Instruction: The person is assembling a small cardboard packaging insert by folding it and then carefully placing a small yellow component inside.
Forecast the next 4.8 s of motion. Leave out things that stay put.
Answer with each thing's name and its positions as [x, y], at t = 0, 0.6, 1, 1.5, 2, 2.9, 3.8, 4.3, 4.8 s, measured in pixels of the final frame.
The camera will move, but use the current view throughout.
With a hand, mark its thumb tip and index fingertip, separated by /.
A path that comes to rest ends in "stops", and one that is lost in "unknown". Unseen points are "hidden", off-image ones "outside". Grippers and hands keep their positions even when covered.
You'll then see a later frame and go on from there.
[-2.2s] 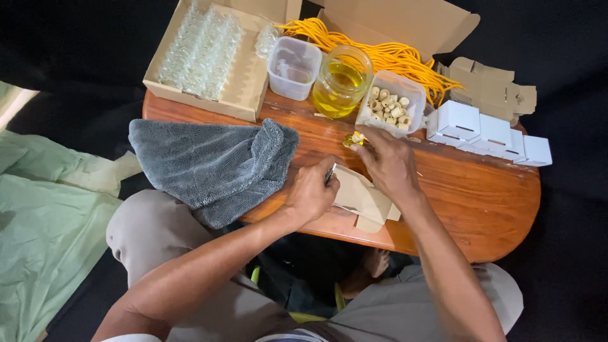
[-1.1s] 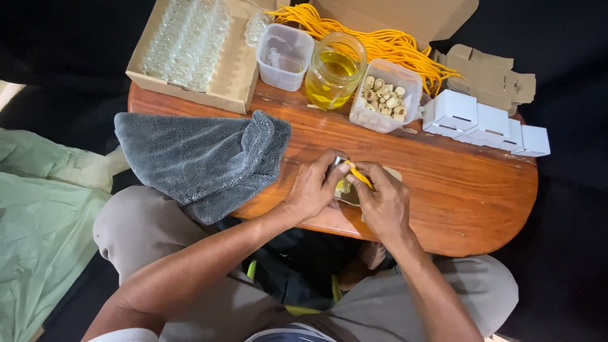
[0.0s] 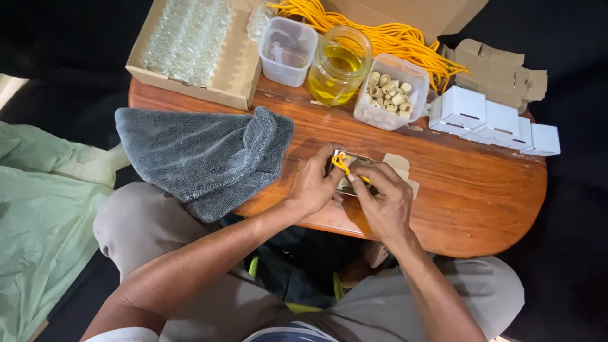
left hand: [343, 162]/[345, 150] [343, 162]/[345, 150] [339, 167]/[344, 152] [346, 171]/[353, 157] [342, 175]/[353, 159] [340, 176]/[353, 161] [345, 168]/[349, 157] [342, 164]/[347, 155] [342, 162]/[344, 153]
right hand: [353, 174]/[351, 172] [349, 186]/[343, 186] [361, 180]/[359, 168] [352, 183]/[346, 175] [352, 185]/[341, 176] [359, 187]/[341, 178] [359, 180]/[354, 173] [354, 177]/[351, 170] [359, 179]/[361, 160]

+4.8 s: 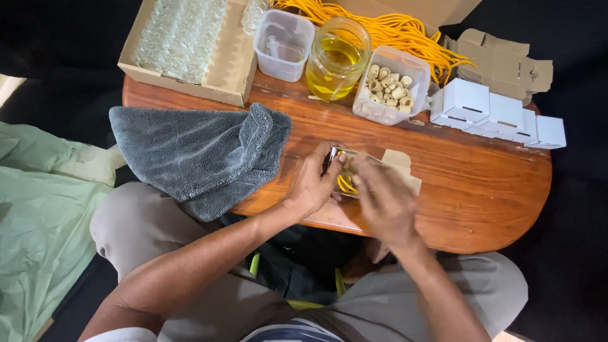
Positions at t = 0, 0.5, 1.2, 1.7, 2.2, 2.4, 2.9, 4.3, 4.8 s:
left hand: [340, 158]/[343, 149] [336, 153]/[338, 143] [343, 161]/[351, 150] [332, 151]/[335, 144] [334, 155]/[336, 146] [332, 151]/[335, 142] [329, 149]/[332, 141] [339, 152]/[339, 139] [335, 152]/[337, 141]
right hand: [358, 176]/[360, 157] [356, 191]/[361, 155] [364, 196]/[378, 142] [379, 207]/[383, 148] [356, 220]/[379, 139] [357, 208]/[383, 137] [381, 189]/[382, 169] [361, 201]/[358, 192] [365, 196]/[363, 191]

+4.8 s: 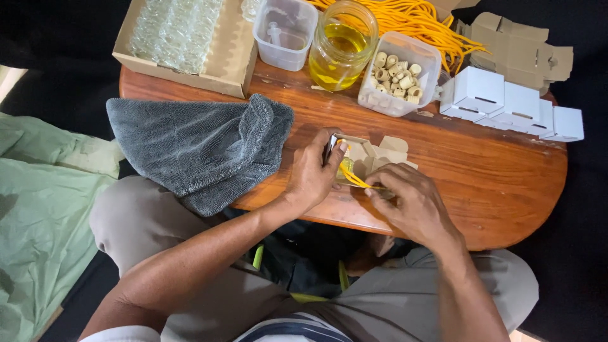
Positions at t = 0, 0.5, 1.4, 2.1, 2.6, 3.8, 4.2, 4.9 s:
right hand: [369, 191]/[368, 187] [366, 174]/[354, 171] [352, 164]/[351, 161] [367, 170]/[361, 164] [410, 177]/[414, 136] [374, 188]/[401, 141] [367, 187]/[391, 141] [367, 195]/[396, 139]

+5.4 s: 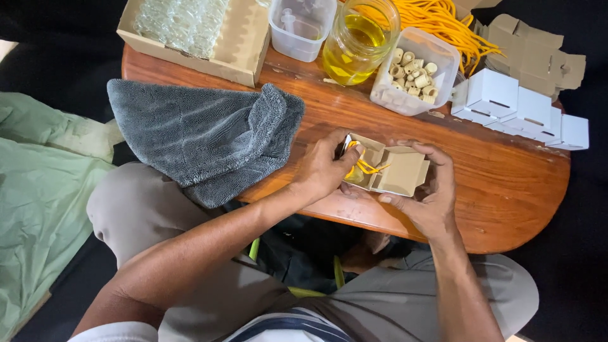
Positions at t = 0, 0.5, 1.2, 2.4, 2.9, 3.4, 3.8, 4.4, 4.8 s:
small white cardboard box with brown interior: [376, 166] [373, 172] [365, 167] [358, 169] [357, 171] [355, 170] [356, 170] [362, 164] [370, 174]
small yellow bottle with orange cord: [355, 168] [358, 172] [368, 164] hidden hidden hidden hidden hidden hidden
left hand: [353, 148]/[354, 138] [356, 154]/[359, 142] [366, 161]/[365, 134] [346, 153]/[365, 130] [345, 147]/[367, 146] [342, 142]/[366, 146] [344, 144]/[366, 145] [365, 155]/[363, 134] [364, 152]/[372, 145]
right hand: [378, 198]/[416, 145] [373, 199]/[398, 149] [366, 194]/[384, 140] [343, 195]/[356, 154] [340, 197]/[356, 162] [338, 196]/[356, 163] [339, 195]/[354, 161] [347, 185]/[402, 133] [378, 161]/[374, 148]

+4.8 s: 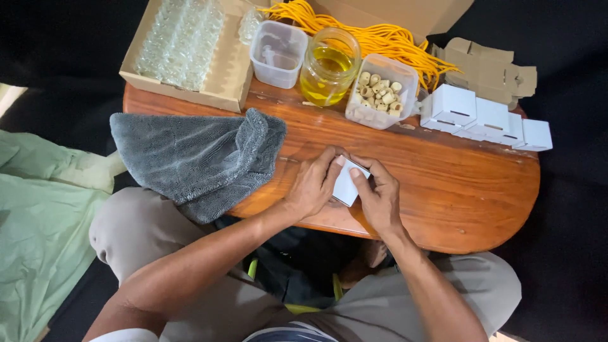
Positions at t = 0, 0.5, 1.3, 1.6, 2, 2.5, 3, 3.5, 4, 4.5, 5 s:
left hand: [341, 162]/[348, 156] [340, 160]/[342, 154] [360, 197]/[362, 162] [358, 182]/[349, 173] [339, 155]/[343, 158] [337, 155]/[341, 159] [337, 149]/[341, 161] [344, 158]/[341, 150] [336, 149]/[334, 175] [340, 152]/[340, 169] [342, 157]/[338, 172]
right hand: [354, 169]/[350, 158] [350, 177]/[348, 147] [381, 156]/[362, 168] [359, 182]/[346, 156] [365, 167]/[355, 145] [353, 172]/[350, 148] [345, 188]/[345, 146] [348, 181]/[347, 147] [347, 189]/[351, 154] [361, 173]/[353, 152] [368, 163]/[353, 155]

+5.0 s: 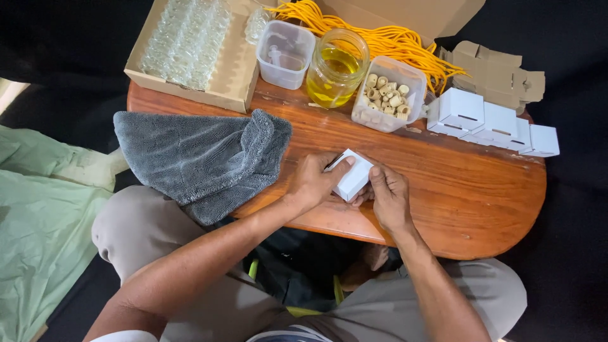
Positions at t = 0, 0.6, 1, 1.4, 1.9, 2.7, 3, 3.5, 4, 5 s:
left hand: [348, 159]/[343, 174] [356, 166]/[355, 154] [352, 160]/[351, 151] [355, 160]/[348, 146] [364, 190]/[355, 136] [352, 163]/[353, 166] [361, 172]/[349, 163] [356, 176]/[348, 159] [349, 162]/[340, 159] [357, 163]/[347, 158]
right hand: [375, 166]/[359, 157] [367, 172]/[357, 152] [360, 179]/[359, 148] [361, 175]/[361, 146] [375, 164]/[367, 151] [347, 188]/[355, 156] [366, 174]/[362, 154] [374, 167]/[364, 157] [369, 168]/[361, 159] [369, 169]/[362, 165]

